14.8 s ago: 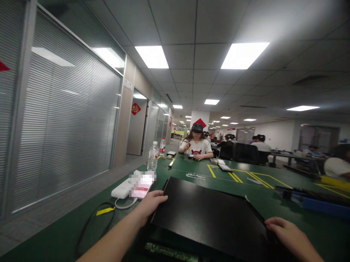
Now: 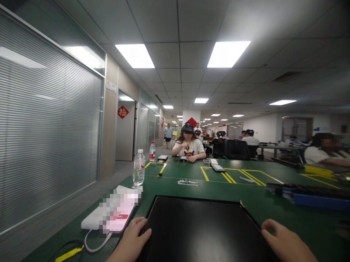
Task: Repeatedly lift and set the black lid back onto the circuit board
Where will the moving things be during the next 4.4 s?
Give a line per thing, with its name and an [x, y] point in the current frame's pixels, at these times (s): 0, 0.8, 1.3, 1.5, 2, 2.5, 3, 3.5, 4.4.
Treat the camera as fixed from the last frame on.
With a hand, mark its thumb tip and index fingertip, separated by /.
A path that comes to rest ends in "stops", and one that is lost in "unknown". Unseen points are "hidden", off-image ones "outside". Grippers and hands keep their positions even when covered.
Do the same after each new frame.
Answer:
left hand: [152, 228]/[151, 223] [145, 232]/[154, 227] [144, 236]/[155, 220] [146, 236]/[154, 221] [144, 237]/[155, 225] [145, 239]/[159, 227] [149, 237]/[159, 224] [154, 215]/[158, 204] [153, 222]/[159, 207]

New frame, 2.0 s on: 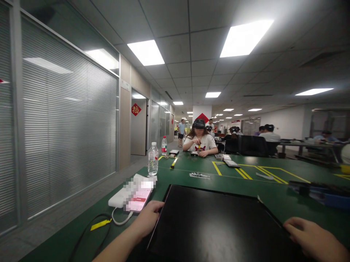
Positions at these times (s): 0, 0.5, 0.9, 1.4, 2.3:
left hand: [161, 217]/[170, 209] [163, 218]/[174, 210] [166, 217]/[175, 208] [170, 198]/[173, 191] [170, 204]/[174, 192]

